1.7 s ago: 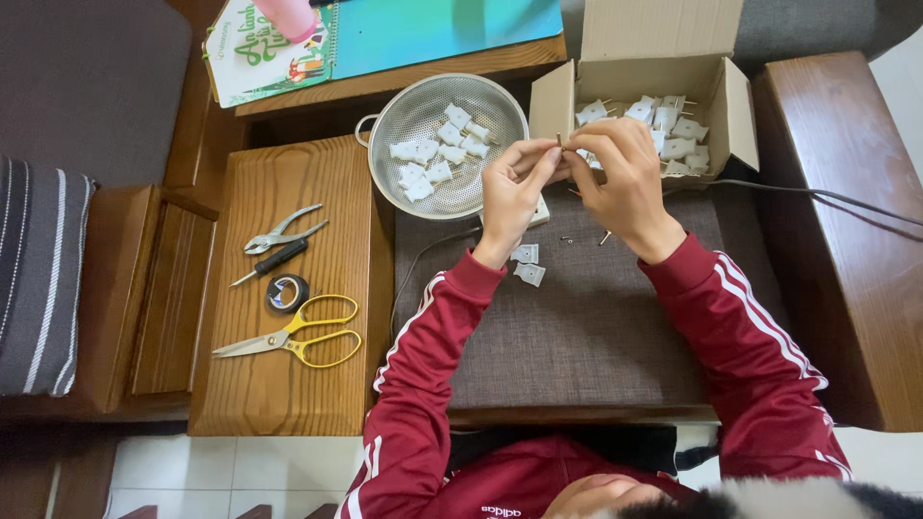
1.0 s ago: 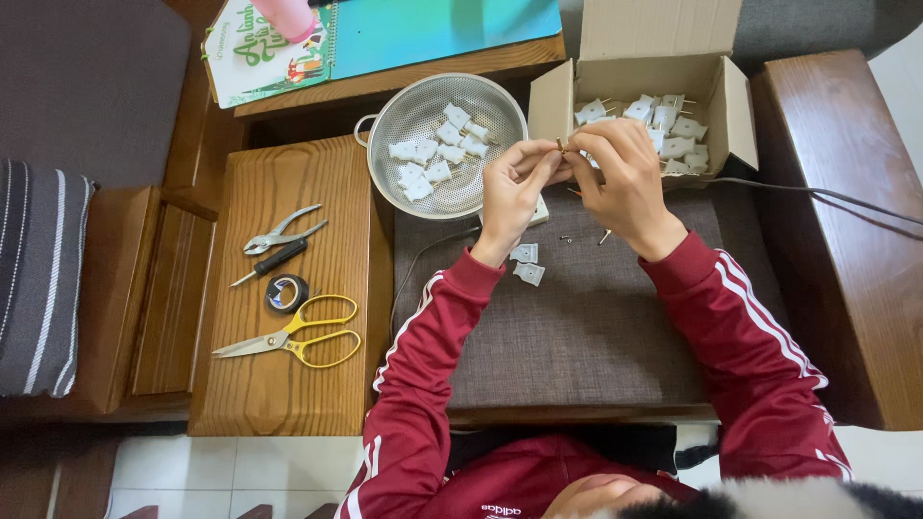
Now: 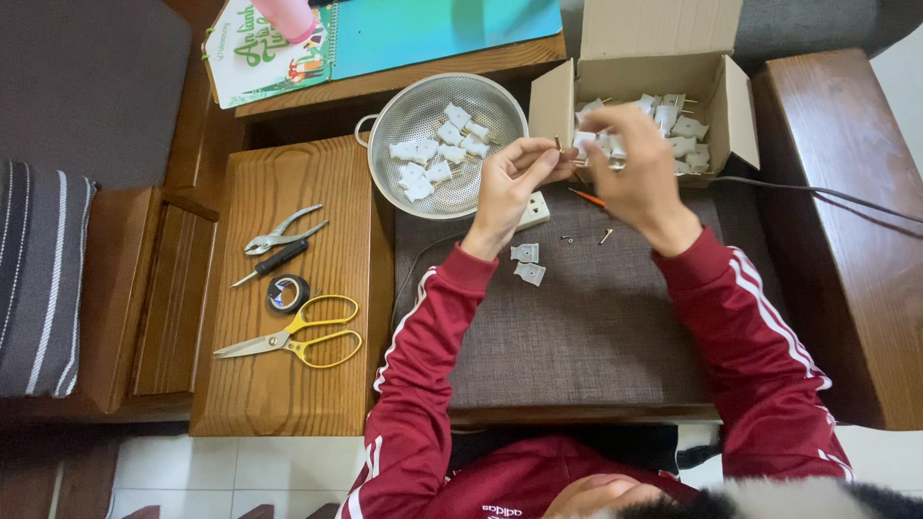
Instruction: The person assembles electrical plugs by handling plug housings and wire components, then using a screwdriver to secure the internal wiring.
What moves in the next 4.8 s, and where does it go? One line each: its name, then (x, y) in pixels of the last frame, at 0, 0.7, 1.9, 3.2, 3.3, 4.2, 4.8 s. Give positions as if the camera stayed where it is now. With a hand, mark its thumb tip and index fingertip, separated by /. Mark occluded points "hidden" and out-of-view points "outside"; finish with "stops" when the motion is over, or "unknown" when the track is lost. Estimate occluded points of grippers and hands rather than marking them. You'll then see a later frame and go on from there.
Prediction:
orange screwdriver: (594, 200) (607, 206) (602, 134) (598, 140) (599, 141) stops
brass plug pin: (558, 144) (578, 166) (513, 126) (519, 129) (520, 129) (527, 134) (527, 135)
black electrical cable: (750, 182) (749, 195) (750, 191) (754, 193) stops
left hand: (556, 153)/(559, 143) (576, 180)/(582, 164) (522, 137)/(529, 130) (527, 140)/(531, 128) (528, 141)/(531, 129) stops
right hand: (584, 138)/(581, 124) (618, 218)/(631, 198) (600, 139)/(603, 128) (602, 146)/(599, 131) (601, 148)/(600, 136) (607, 148)/(606, 135) (600, 154)/(603, 140)

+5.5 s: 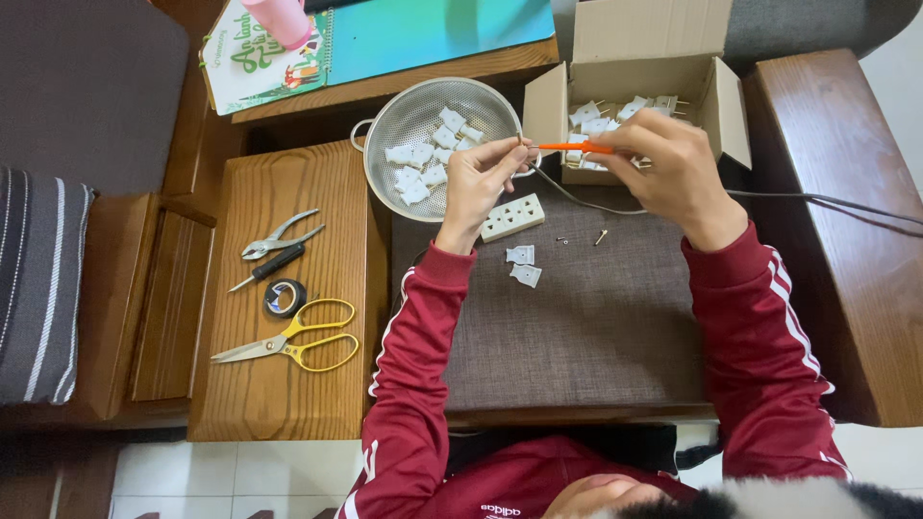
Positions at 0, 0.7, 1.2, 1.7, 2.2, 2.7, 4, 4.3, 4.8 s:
orange screwdriver: (591, 147) (591, 148) (590, 149) (587, 150) (589, 195) (583, 202) stops
brass plug pin: (519, 138) (517, 136) (519, 136) (519, 135) (543, 152) (538, 144) (544, 154) (527, 174) (524, 173)
left hand: (526, 150)/(527, 137) (522, 147)/(522, 134) (525, 149)/(527, 137) (525, 146)/(527, 133) (547, 163)/(553, 150) (544, 156)/(546, 137) (538, 154)/(538, 134) (567, 172)/(562, 146) (564, 165)/(555, 136)
right hand: (595, 149)/(593, 144) (590, 150)/(587, 135) (591, 153)/(587, 142) (590, 156)/(586, 143) (599, 206)/(606, 200) (557, 159)/(553, 153) (562, 159)/(557, 146) stops

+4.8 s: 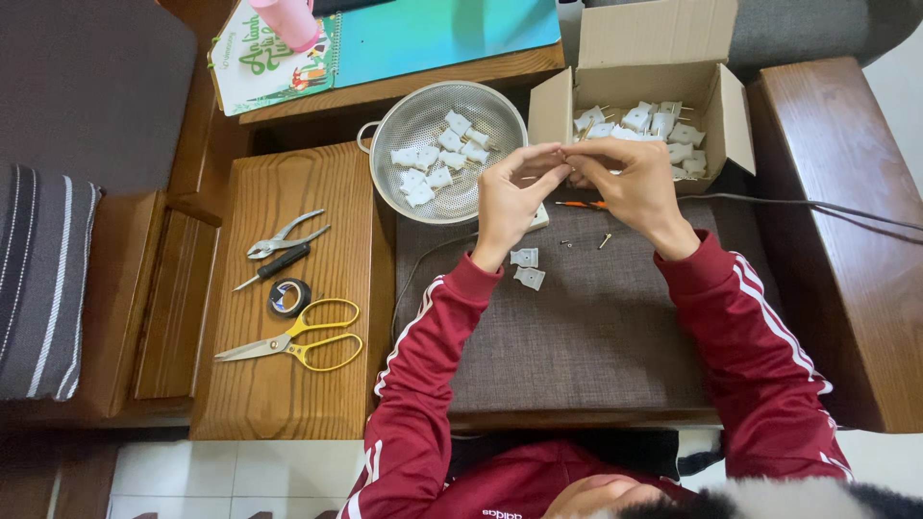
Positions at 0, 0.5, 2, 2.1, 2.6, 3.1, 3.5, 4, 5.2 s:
brass plug pin: (529, 177) hidden hidden hidden hidden hidden (560, 135) (602, 110) (616, 98)
black electrical cable: (750, 200) (749, 202) (766, 227) (767, 226) (764, 221) (749, 199) (751, 198) (758, 203) (761, 201)
left hand: (570, 169)/(561, 141) (559, 161)/(557, 149) (567, 182)/(574, 174) (567, 183)/(573, 177) (568, 181)/(573, 173) (548, 159)/(546, 151) (559, 168)/(555, 160) (544, 257)/(543, 245) (559, 270)/(566, 253)
right hand: (572, 158)/(561, 146) (567, 156)/(557, 148) (576, 179)/(585, 172) (577, 177)/(586, 174) (575, 172)/(587, 173) (566, 160)/(586, 143) (563, 173)/(560, 163) (616, 124)/(602, 129) (611, 130)/(604, 135)

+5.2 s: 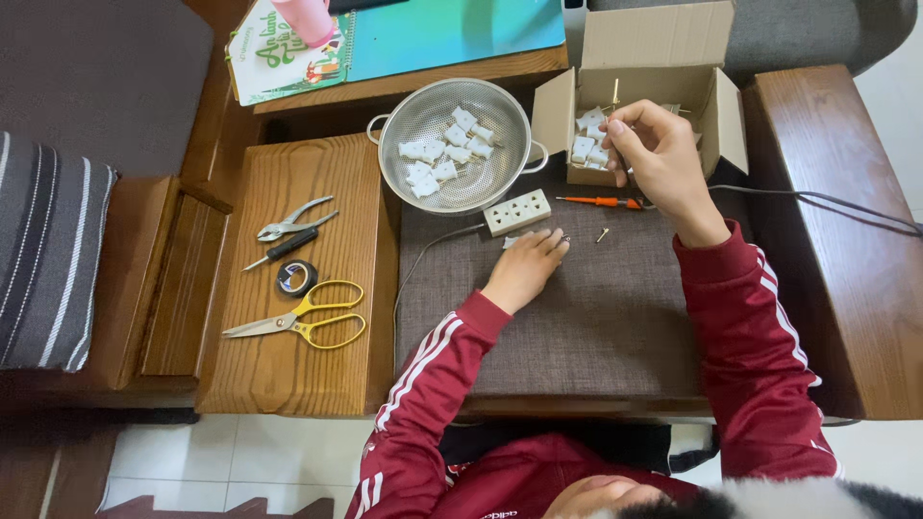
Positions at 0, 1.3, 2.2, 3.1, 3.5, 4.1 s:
brass plug pin: (616, 92) (620, 91) (618, 91) (627, 86) (618, 88) (596, 101)
brass plug pin: (601, 235) (601, 235) hidden hidden (553, 172) (537, 150)
left hand: (558, 262)/(566, 246) (558, 250)/(563, 252) (602, 248)/(604, 235) (572, 190)/(580, 186) (555, 176)/(558, 160) (546, 156)/(542, 122)
right hand: (610, 122)/(604, 127) (615, 123)/(608, 126) (614, 121)/(607, 123) (622, 116)/(614, 120) (616, 120)/(609, 122) (589, 140)/(585, 136)

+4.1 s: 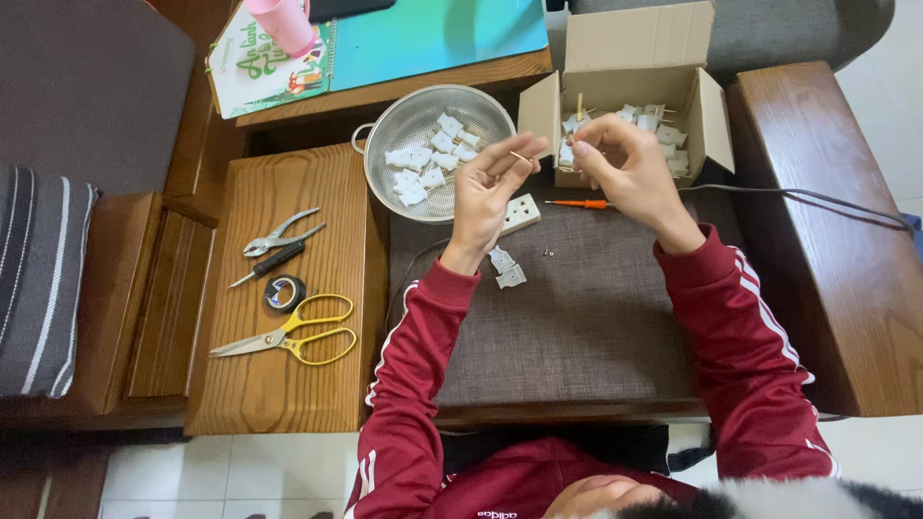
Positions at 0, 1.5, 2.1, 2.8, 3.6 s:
brass plug pin: (580, 105) (506, 157) stops
brass plug pin: (522, 157) (535, 170) stops
left hand: (532, 162)/(527, 128) (540, 169)/(531, 160) stops
right hand: (574, 144)/(570, 140) (542, 174)/(539, 167) (544, 177)/(537, 173) (547, 169)/(547, 166) (548, 171)/(547, 169)

